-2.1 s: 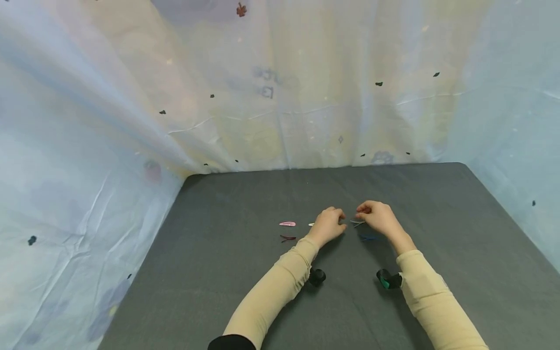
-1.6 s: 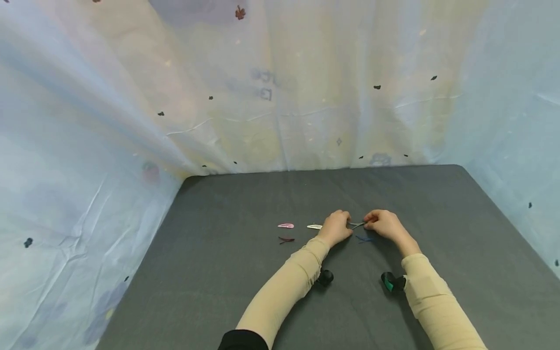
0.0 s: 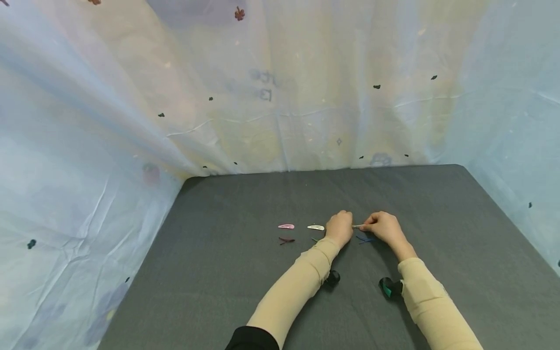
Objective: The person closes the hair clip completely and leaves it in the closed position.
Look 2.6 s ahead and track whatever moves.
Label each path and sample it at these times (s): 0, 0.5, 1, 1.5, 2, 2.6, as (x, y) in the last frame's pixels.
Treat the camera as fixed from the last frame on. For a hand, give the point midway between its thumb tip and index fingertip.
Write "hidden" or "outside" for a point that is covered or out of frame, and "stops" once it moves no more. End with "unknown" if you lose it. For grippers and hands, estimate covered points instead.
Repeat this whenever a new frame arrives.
right hand: (360, 228) (361, 228) (361, 228) (361, 228) (361, 229) (363, 215)

